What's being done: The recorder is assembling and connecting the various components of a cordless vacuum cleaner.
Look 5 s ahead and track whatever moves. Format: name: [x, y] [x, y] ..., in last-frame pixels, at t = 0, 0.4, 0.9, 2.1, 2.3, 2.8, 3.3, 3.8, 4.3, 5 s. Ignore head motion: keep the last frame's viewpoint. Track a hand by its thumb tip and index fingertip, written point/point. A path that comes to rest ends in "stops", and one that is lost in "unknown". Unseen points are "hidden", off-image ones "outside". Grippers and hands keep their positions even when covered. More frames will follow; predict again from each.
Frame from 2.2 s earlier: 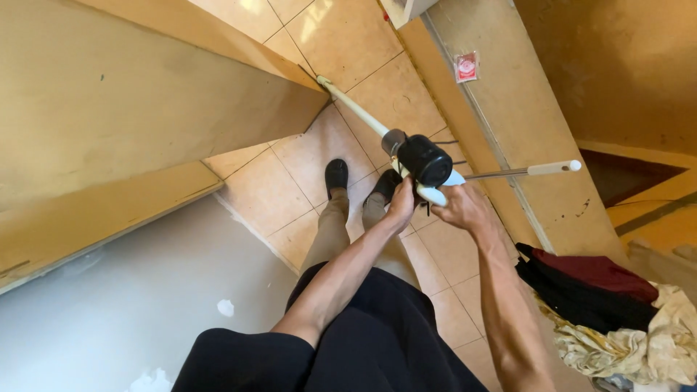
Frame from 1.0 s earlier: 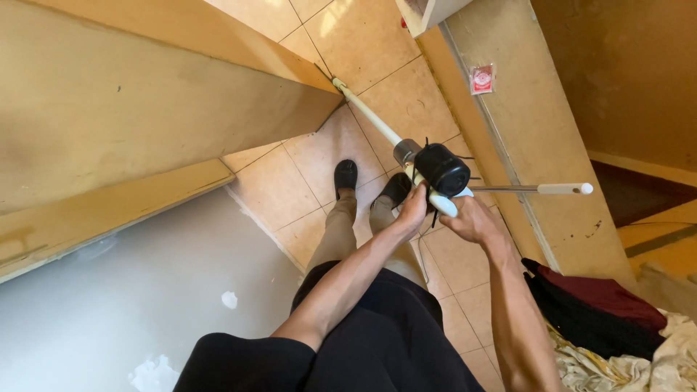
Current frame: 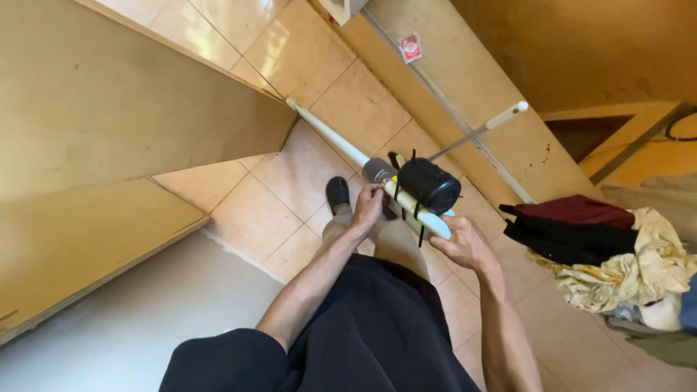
white stick vacuum cleaner: [376, 171] [422, 154] [447, 137] [402, 100] [397, 102] [417, 92] [420, 95] [382, 112] [370, 92] [358, 102]
left hand: [382, 188]/[385, 187] [427, 150]/[438, 154] [450, 133]/[456, 135] [410, 96]/[419, 95] [402, 102]/[413, 103] [424, 92]/[434, 90] [429, 98]/[434, 95] [384, 120]/[400, 116] [383, 96]/[395, 97] [366, 110]/[380, 110]
right hand: [435, 238]/[435, 230] [519, 203]/[514, 198] [555, 156]/[555, 148] [501, 79]/[497, 77] [490, 88]/[488, 86] [528, 64]/[527, 68] [541, 63]/[541, 67] [459, 100]/[457, 99] [468, 64]/[467, 66] [425, 98]/[420, 93]

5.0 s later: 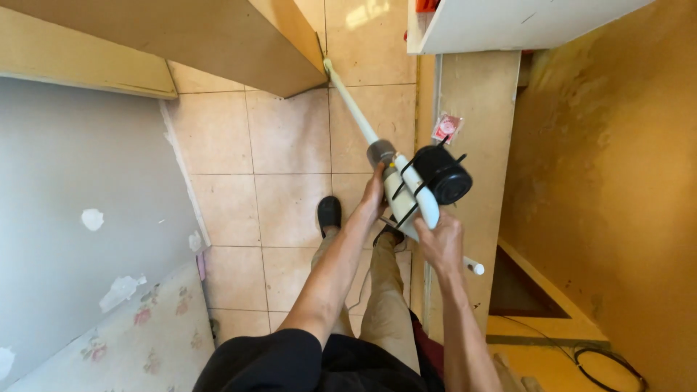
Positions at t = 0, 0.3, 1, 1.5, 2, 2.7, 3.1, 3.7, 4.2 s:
white stick vacuum cleaner: [380, 154] [379, 149] [376, 110] [364, 98] [365, 120] [352, 207] [339, 254] [320, 268] [292, 263]
left hand: [381, 162]/[395, 170] [380, 163]/[396, 172] [383, 138]/[390, 139] [372, 135]/[365, 133] [374, 150]/[368, 144] [363, 245]/[359, 226] [342, 288]/[341, 274] [327, 301]/[328, 282] [299, 299]/[301, 282]
right hand: [422, 222]/[426, 211] [418, 218]/[423, 208] [408, 167]/[415, 165] [396, 154]/[403, 149] [398, 167]/[407, 166] [376, 278]/[387, 272] [344, 330]/[356, 318] [313, 342]/[327, 329] [279, 342]/[294, 331]

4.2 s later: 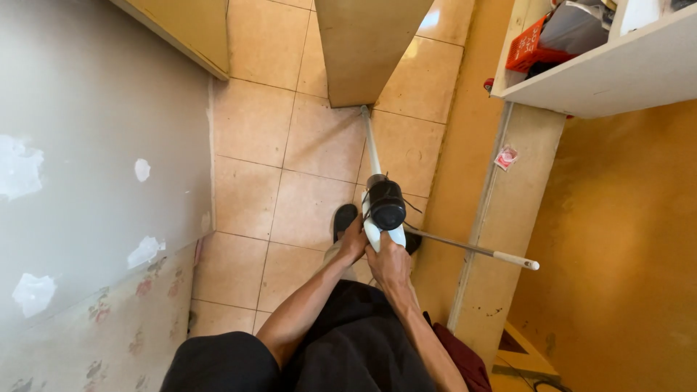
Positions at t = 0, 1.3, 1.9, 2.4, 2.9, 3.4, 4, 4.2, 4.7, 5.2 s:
white stick vacuum cleaner: [377, 182] [478, 224] [467, 267] [401, 265] [325, 256] [265, 251] [232, 241] [227, 244] [228, 254] [222, 268]
left hand: [372, 223]/[370, 212] [480, 269]/[471, 237] [443, 300]/[446, 278] [390, 300]/[396, 277] [323, 279]/[325, 267] [257, 261]/[258, 267] [224, 252]/[228, 248] [226, 243]/[220, 254] [221, 241]/[228, 254] [233, 250]/[232, 257]
right hand: [369, 244]/[380, 237] [461, 279]/[471, 277] [434, 318]/[444, 317] [374, 318]/[384, 316] [297, 314]/[309, 308] [228, 302]/[243, 297] [184, 288]/[203, 286] [173, 297]/[194, 290] [174, 305]/[188, 306] [201, 324]/[213, 321]

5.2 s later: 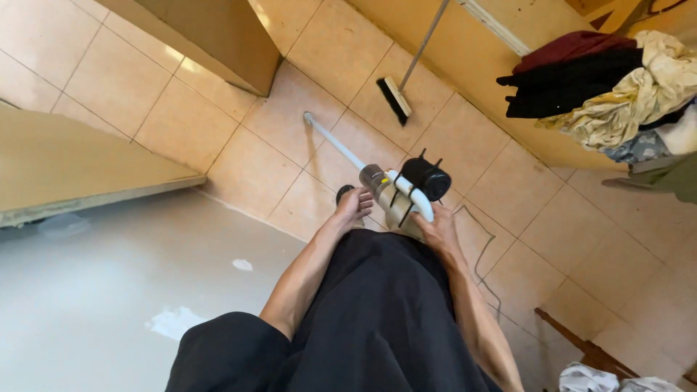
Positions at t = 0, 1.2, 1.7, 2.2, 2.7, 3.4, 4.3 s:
white stick vacuum cleaner: [372, 177] [408, 187] [405, 178] [402, 171] [407, 168] [410, 166] [412, 167]
left hand: [367, 185]/[373, 193] [374, 168]/[374, 168] [366, 157]/[362, 160] [360, 154]/[358, 159] [364, 152]/[360, 156] [365, 151]/[361, 153] [368, 158]/[366, 153]
right hand: [413, 214]/[417, 208] [501, 207]/[499, 202] [496, 188]/[496, 196] [501, 182]/[502, 188] [505, 175]/[503, 177] [505, 174]/[504, 177] [503, 182]/[503, 173]

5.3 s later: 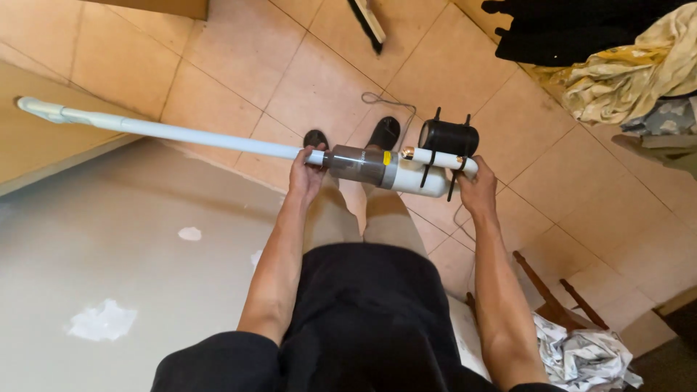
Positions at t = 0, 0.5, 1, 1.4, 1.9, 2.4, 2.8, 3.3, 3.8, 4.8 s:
white stick vacuum cleaner: [352, 163] [369, 123] [374, 101] [371, 96] [372, 91] stops
left hand: [309, 148]/[311, 146] [337, 128]/[337, 129] [351, 109]/[352, 116] [348, 104]/[349, 112] [351, 100]/[352, 108] [352, 103]/[352, 105] [328, 108]/[328, 121] [260, 128]/[268, 131] [138, 112]/[144, 114] outside
right hand: [458, 168]/[464, 165] [451, 132]/[455, 126] [443, 105]/[450, 102] [440, 100]/[447, 97] [444, 92]/[451, 87] [454, 98]/[462, 86] [399, 127]/[398, 124] [314, 88]/[314, 87] [165, 85]/[183, 96] outside

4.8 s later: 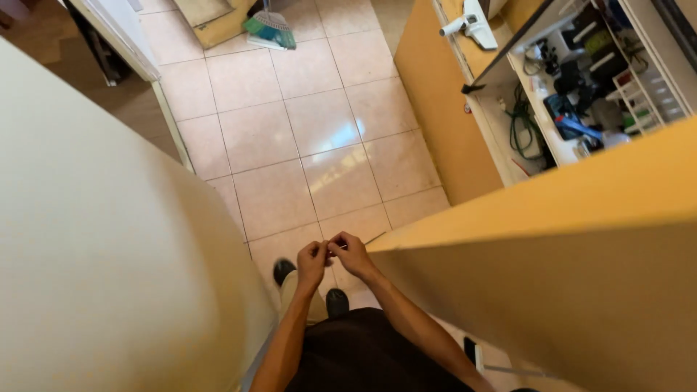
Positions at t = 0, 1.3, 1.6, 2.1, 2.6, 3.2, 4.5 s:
white vacuum floor head: [476, 24] [476, 24] [476, 24] [476, 24] outside outside [389, 132]
left hand: [327, 242]/[331, 252] outside outside outside outside outside [369, 125]/[374, 136]
right hand: [330, 244]/[330, 245] outside outside outside outside outside [375, 128]/[368, 129]

